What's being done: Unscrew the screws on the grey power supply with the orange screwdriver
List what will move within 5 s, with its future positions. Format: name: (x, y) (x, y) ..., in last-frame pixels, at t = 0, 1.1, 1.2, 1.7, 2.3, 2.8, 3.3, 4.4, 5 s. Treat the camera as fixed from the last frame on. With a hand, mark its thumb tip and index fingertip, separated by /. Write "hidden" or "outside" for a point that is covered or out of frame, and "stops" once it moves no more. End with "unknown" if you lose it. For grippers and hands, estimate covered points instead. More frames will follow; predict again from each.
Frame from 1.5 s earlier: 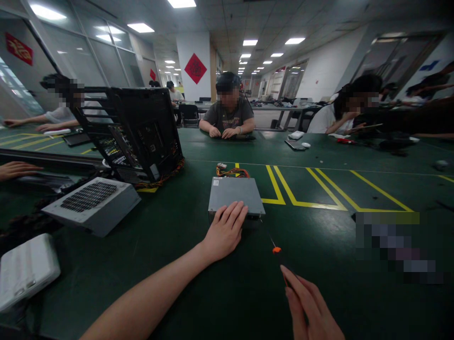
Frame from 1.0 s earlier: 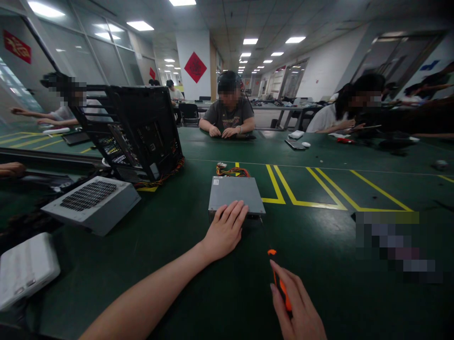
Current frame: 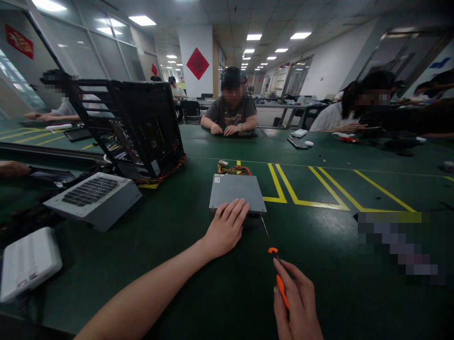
orange and black screwdriver: (275, 258) (277, 257) (279, 257) (279, 257) (278, 248) (281, 254) (280, 257) stops
right hand: (275, 290)/(272, 262) (277, 291)/(271, 265) (280, 291)/(273, 264) (288, 293)/(273, 266) (289, 295)/(275, 270) (286, 287)/(282, 263) (291, 285)/(290, 262) (280, 286)/(282, 262) (282, 288)/(281, 263)

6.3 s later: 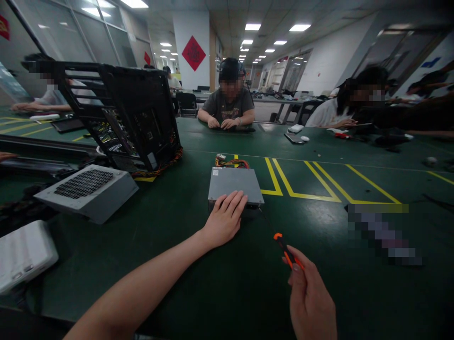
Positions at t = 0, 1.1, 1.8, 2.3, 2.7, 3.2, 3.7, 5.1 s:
orange and black screwdriver: (281, 243) (274, 245) (274, 247) (272, 247) (269, 248) (273, 248) (278, 269) (279, 289)
left hand: (241, 218)/(247, 198) (241, 219)/(247, 198) (241, 218)/(248, 198) (241, 218)/(248, 198) (241, 218)/(248, 198) (242, 219)/(249, 198) (244, 235)/(249, 211) (236, 240)/(248, 223)
right hand: (293, 268)/(287, 249) (279, 273)/(276, 251) (275, 267)/(276, 248) (273, 268)/(272, 246) (271, 268)/(273, 245) (273, 266)/(273, 246) (281, 290)/(279, 265) (278, 312)/(277, 288)

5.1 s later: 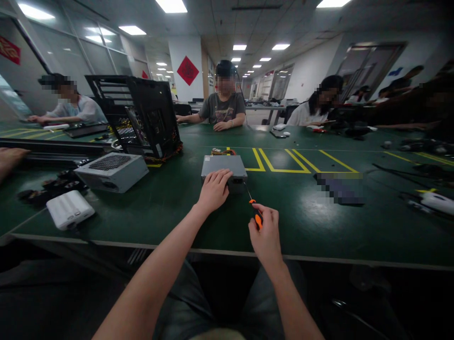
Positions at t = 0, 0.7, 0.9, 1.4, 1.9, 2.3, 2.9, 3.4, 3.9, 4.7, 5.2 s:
orange and black screwdriver: (254, 205) (254, 206) (255, 207) (253, 206) (254, 205) (253, 206) (255, 197) (254, 195) (245, 192) (245, 194) (239, 195)
right hand: (253, 217)/(253, 205) (255, 219)/(254, 206) (258, 214)/(257, 205) (256, 215)/(255, 205) (255, 217)/(256, 205) (253, 217)/(254, 205) (255, 205)/(255, 199) (254, 205)/(257, 195) (246, 203)/(240, 202) (244, 213)/(241, 203) (241, 217)/(234, 206)

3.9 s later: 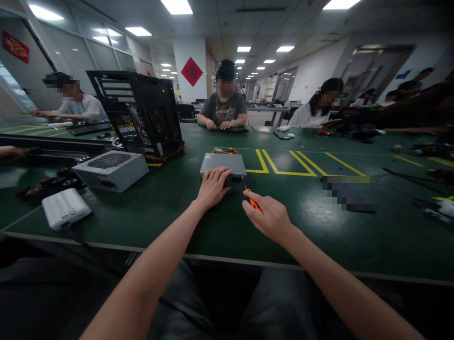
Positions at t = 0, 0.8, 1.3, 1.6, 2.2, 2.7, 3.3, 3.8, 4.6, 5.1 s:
right hand: (250, 207)/(244, 205) (248, 218)/(245, 207) (244, 222)/(236, 210) (242, 221)/(245, 209) (246, 217)/(244, 207) (244, 219)/(242, 207) stops

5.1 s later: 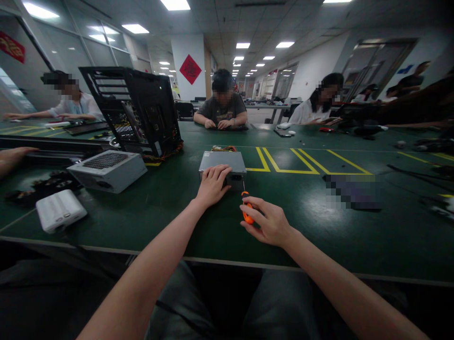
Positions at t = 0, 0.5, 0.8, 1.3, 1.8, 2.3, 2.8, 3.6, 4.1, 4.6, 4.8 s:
left hand: (229, 185)/(232, 169) (229, 185)/(232, 169) (228, 185)/(232, 169) (229, 185)/(232, 169) (229, 185)/(232, 169) (229, 185)/(232, 169) (228, 185)/(232, 169) (232, 193)/(243, 183) stops
right hand: (244, 224)/(241, 209) (244, 224)/(239, 210) (242, 226)/(240, 210) (242, 227)/(240, 209) (242, 226)/(239, 208) (242, 224)/(238, 207) (242, 221)/(240, 210) (249, 211)/(251, 205) (249, 214)/(243, 206) stops

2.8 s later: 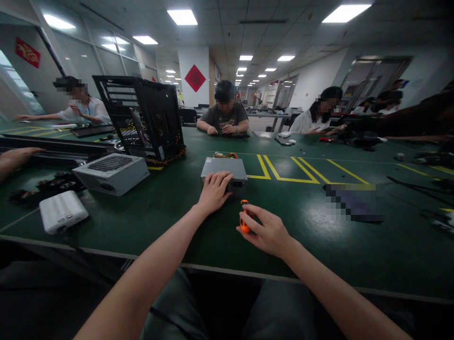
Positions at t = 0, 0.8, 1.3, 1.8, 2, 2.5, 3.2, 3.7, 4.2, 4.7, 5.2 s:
orange and black screwdriver: (244, 205) (253, 202) (249, 203) (250, 203) (251, 203) (250, 203) (252, 204) (249, 203) (249, 203) (249, 204) (254, 201)
left hand: (229, 192)/(233, 176) (233, 199)/(244, 190) (233, 199)/(243, 188) (233, 199)/(244, 188) (233, 199)/(244, 188) (233, 199)/(244, 188) (233, 199)/(243, 190) (234, 199)/(243, 189) (235, 198)/(241, 189) (230, 191)/(233, 174) (228, 190)/(231, 176)
right hand: (242, 228)/(240, 218) (249, 219)/(252, 213) (249, 222)/(244, 213) (249, 224)/(245, 212) (249, 221)/(245, 211) (249, 222)/(245, 211) (248, 219)/(249, 215) (247, 223)/(244, 213) (247, 223)/(243, 213) (249, 224)/(243, 218) (254, 216)/(255, 209)

